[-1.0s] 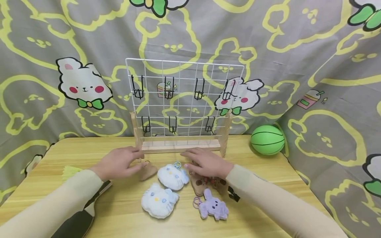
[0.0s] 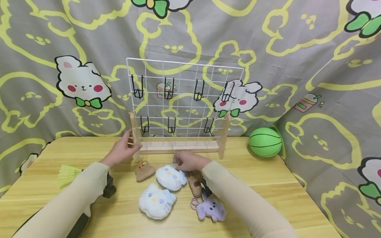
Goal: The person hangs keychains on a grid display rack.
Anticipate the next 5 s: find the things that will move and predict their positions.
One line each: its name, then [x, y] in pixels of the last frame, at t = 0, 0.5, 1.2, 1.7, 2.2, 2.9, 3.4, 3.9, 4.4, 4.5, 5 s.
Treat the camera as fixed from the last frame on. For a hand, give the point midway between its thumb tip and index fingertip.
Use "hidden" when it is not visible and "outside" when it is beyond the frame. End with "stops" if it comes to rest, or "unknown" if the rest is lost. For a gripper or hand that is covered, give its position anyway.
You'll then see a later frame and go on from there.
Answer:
white cat plush keychain: [171, 178] [171, 177] [170, 178] [169, 177] [166, 177] [154, 155] [137, 133] [131, 124] [135, 122] [137, 123] [139, 121]
left hand: [136, 136] [136, 140] [137, 141] [137, 142] [137, 142] [140, 143] [141, 147] [138, 148] [134, 143] stops
right hand: [174, 168] [175, 167] [175, 160] [173, 157] [167, 153] [156, 127] [139, 100] [135, 93] [136, 97] [136, 97] [145, 105]

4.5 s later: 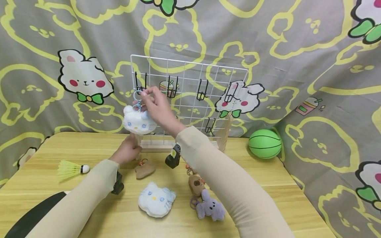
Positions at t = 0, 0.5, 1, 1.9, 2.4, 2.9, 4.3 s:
left hand: [134, 140] [134, 139] [136, 140] [138, 147] [137, 141] stops
right hand: [140, 94] [149, 103] [158, 123] [162, 187] [168, 194] [171, 198] [170, 177]

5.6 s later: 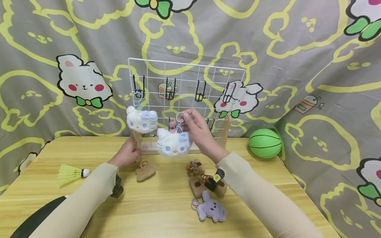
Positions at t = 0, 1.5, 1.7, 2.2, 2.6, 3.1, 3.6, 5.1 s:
white cat plush keychain: [174, 142] [166, 120] [168, 118] stops
right hand: [181, 116] [173, 98] [174, 99] [185, 108] [190, 132] [189, 171] [193, 175] [199, 159]

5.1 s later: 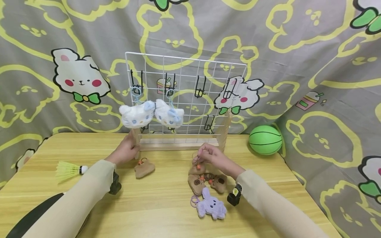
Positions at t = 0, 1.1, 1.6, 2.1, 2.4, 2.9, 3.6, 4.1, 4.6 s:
brown capybara plush keychain: [198, 170] [207, 132] [205, 125] [203, 119] [202, 118] [198, 115] stops
right hand: [199, 156] [211, 112] [210, 100] [208, 94] [208, 95] [208, 96] [207, 128] [206, 168] [207, 178]

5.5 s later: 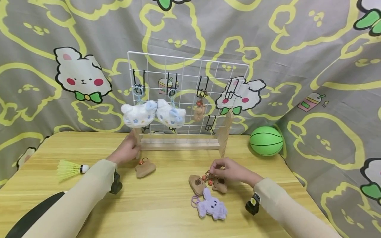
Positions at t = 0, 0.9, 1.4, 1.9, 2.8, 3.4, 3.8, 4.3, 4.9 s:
brown capybara plush keychain: [219, 186] [213, 177] [227, 152] [244, 125] [233, 120] [226, 112] stops
left hand: [138, 138] [138, 139] [138, 138] [139, 146] [137, 138] stops
right hand: [212, 175] [216, 157] [230, 130] [249, 98] [241, 101] [242, 122] [209, 156] [160, 158] [141, 171]

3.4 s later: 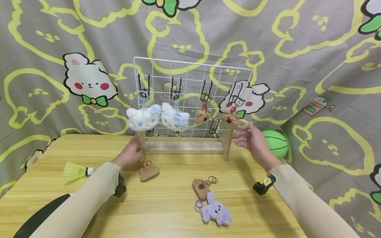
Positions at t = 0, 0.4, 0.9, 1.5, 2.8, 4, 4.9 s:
brown capybara plush keychain: [149, 173] [149, 173] [149, 173] [146, 174] [158, 179] [162, 171] [154, 147]
right hand: [246, 126] [213, 159] [164, 161] [145, 174] [160, 182] [157, 162] [152, 136]

